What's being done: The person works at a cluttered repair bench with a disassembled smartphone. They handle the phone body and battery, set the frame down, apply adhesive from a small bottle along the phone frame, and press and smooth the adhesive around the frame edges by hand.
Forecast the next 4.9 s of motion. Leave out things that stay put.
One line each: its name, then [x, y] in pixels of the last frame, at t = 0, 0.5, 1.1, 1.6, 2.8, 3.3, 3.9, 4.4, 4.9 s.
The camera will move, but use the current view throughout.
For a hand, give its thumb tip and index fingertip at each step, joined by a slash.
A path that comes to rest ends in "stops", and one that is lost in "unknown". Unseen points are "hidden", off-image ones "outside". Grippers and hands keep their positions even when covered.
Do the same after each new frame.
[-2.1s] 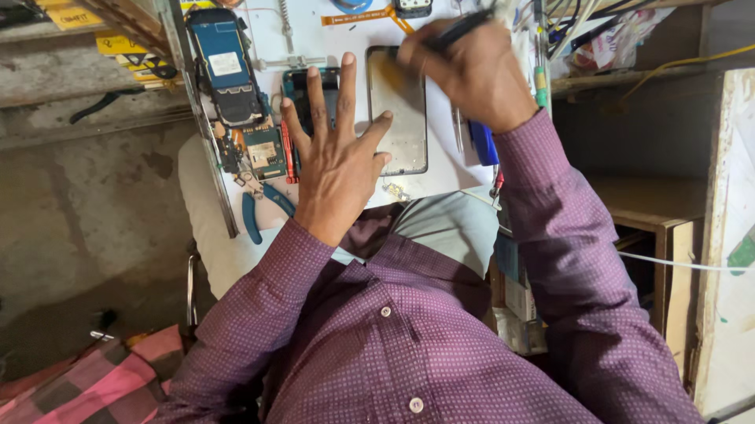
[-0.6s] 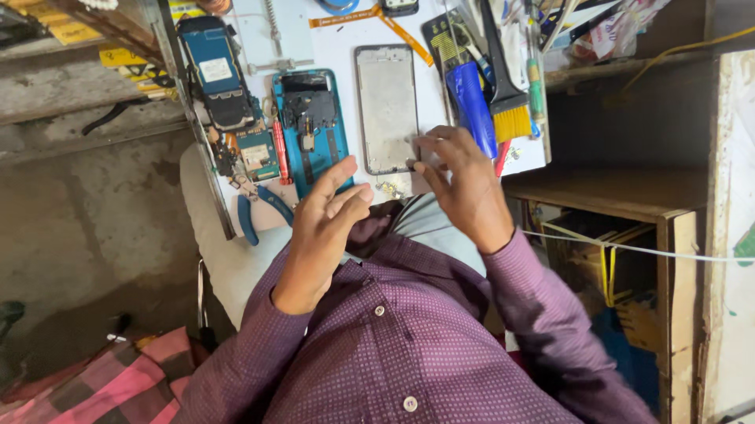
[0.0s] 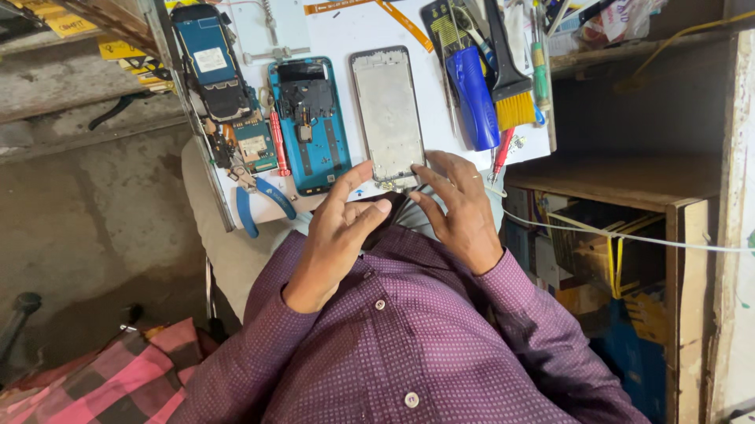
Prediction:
smartphone frame with battery and circuit board: [388, 114] [393, 130] [394, 138] [380, 140] [398, 149] [406, 164] [508, 199] [387, 127] [373, 126]
left hand: [383, 206]/[371, 168] [382, 212]/[376, 178] [384, 211]/[385, 198] [373, 186]/[369, 194] [414, 150]/[373, 104] [351, 164]/[351, 148] [368, 237]/[384, 196] [383, 190]/[392, 144] [349, 129]/[357, 127]
right hand: [415, 195]/[418, 164] [422, 194]/[422, 181] [421, 190]/[418, 186] [390, 208]/[382, 193] [408, 140]/[406, 108] [414, 163]/[418, 142] [529, 190]/[555, 162] [368, 170]/[373, 134] [369, 180]/[374, 138]

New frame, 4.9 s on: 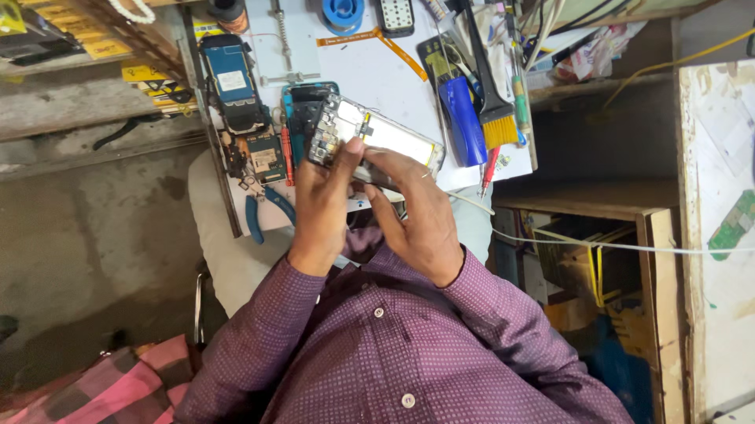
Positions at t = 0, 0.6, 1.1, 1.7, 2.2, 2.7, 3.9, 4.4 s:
smartphone frame with battery and circuit board: [375, 144] [346, 149] [341, 153] [342, 160] [335, 152] [329, 145] [342, 133] [346, 133]
left hand: [353, 146]/[359, 145] [346, 118]/[350, 116] [350, 119]/[345, 107] [363, 129]/[347, 108] [352, 121]/[328, 97] [345, 112]/[317, 93] [364, 103]/[334, 79] [366, 99]/[337, 79]
right hand: [370, 193]/[376, 154] [400, 143]/[389, 132] [380, 148]/[382, 140] [373, 157]/[374, 150] [376, 179]/[376, 162] [381, 185]/[379, 169] [404, 190]/[406, 163] [401, 190]/[408, 167]

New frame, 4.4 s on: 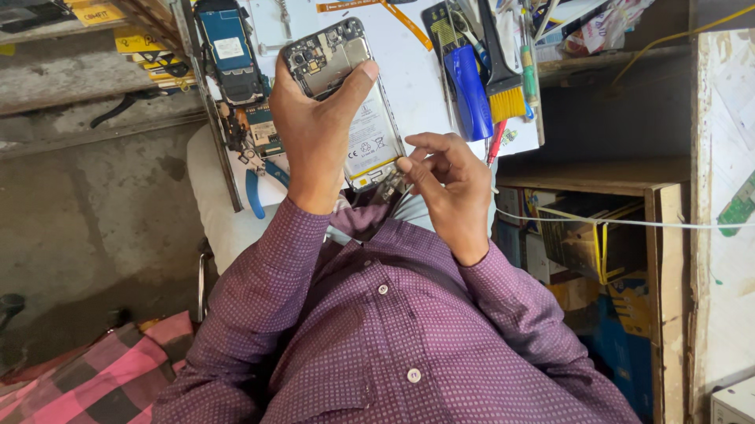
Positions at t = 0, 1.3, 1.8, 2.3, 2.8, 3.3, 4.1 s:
smartphone frame with battery and circuit board: [348, 106] [346, 117] [348, 121] [352, 123] [356, 125] [355, 122] [360, 86]
left hand: [368, 69]/[338, 48] [355, 81]/[330, 67] [359, 86]/[336, 71] [362, 86]/[338, 74] [370, 90]/[345, 73] [373, 87]/[347, 68] [387, 154]/[374, 123]
right hand: [404, 166]/[411, 142] [391, 186]/[405, 164] [391, 188]/[412, 172] [396, 190]/[415, 177] [396, 183]/[417, 175] [393, 182]/[391, 172] [383, 164]/[386, 150]

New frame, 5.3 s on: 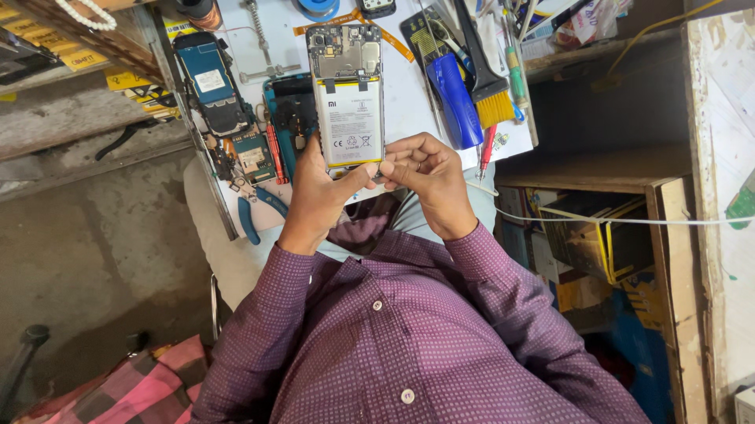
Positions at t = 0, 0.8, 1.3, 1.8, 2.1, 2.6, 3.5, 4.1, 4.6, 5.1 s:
smartphone frame with battery and circuit board: [348, 104] [342, 115] [353, 125] [359, 129] [362, 132] [363, 145] [376, 166] [369, 169] stops
left hand: [373, 167]/[354, 127] [371, 160]/[351, 140] [377, 170]/[358, 147] [384, 178]/[365, 150] [385, 182]/[368, 152] [382, 191]/[364, 160] [386, 210]/[367, 187] stops
right hand: [388, 165]/[390, 152] [386, 167]/[379, 146] [386, 129]/[381, 122] [397, 111]/[391, 116] [396, 113]/[393, 117] [395, 126]/[391, 99] [398, 113]/[389, 120] [395, 134]/[386, 112] [402, 129]/[386, 123] [388, 138]/[384, 123]

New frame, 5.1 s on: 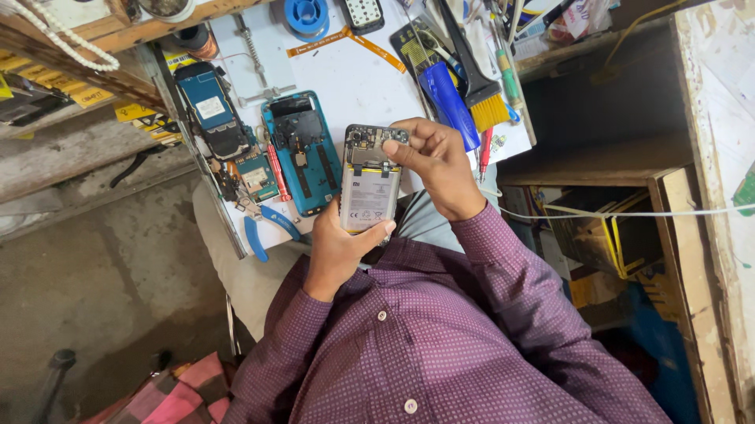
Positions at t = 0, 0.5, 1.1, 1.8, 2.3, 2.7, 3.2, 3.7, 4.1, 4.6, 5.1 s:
smartphone frame with battery and circuit board: [372, 184] [350, 167] [334, 151] [333, 146] [348, 132] [346, 128] [343, 125] [346, 113] [344, 126] [371, 148] [385, 125]
left hand: [389, 223]/[372, 198] [378, 205]/[359, 184] [366, 188]/[343, 169] [353, 178]/[341, 160] [353, 175]/[295, 138] [368, 174]/[369, 125] [380, 153]/[369, 109] [373, 139]/[352, 98] [322, 143]/[314, 100] [340, 158]/[348, 117] [370, 143]/[357, 107]
right hand: [386, 147]/[382, 133] [382, 136]/[374, 119] [369, 171]/[360, 152] [377, 193]/[368, 174] [382, 186]/[378, 163] [377, 186]/[370, 162] [379, 183]/[373, 160] [368, 188]/[369, 155] [357, 195]/[353, 161] [377, 147]/[393, 101] [393, 126]/[410, 79]

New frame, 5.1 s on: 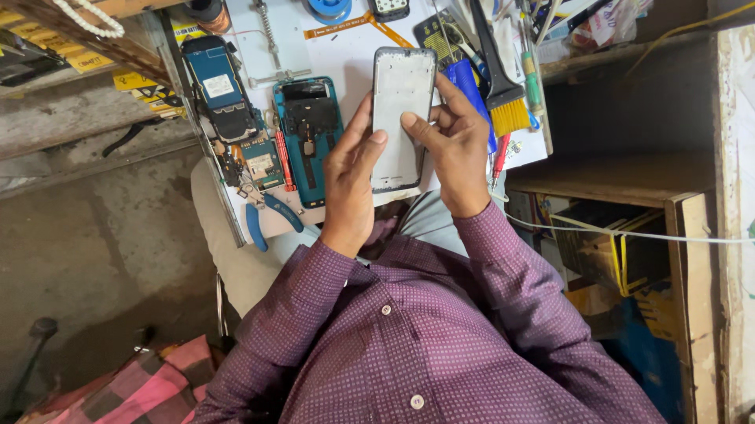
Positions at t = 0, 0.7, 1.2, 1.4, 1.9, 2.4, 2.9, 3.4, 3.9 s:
smartphone frame with battery and circuit board: [400, 119] [383, 130] stops
left hand: [382, 136]/[371, 96] [391, 126]/[373, 120] [403, 150]/[346, 98] [404, 161]/[354, 108] [281, 200]/[280, 190] [248, 189]/[211, 167] [248, 191]/[212, 169] [259, 191]/[212, 167] [267, 188]/[215, 164]
right hand: [407, 120]/[427, 73] [390, 131]/[409, 89] [386, 129]/[408, 85] [393, 123]/[410, 82] [449, 122]/[458, 121] [411, 160]/[414, 136] [409, 167]/[416, 137] [530, 137]/[554, 113] [526, 128]/[538, 108]

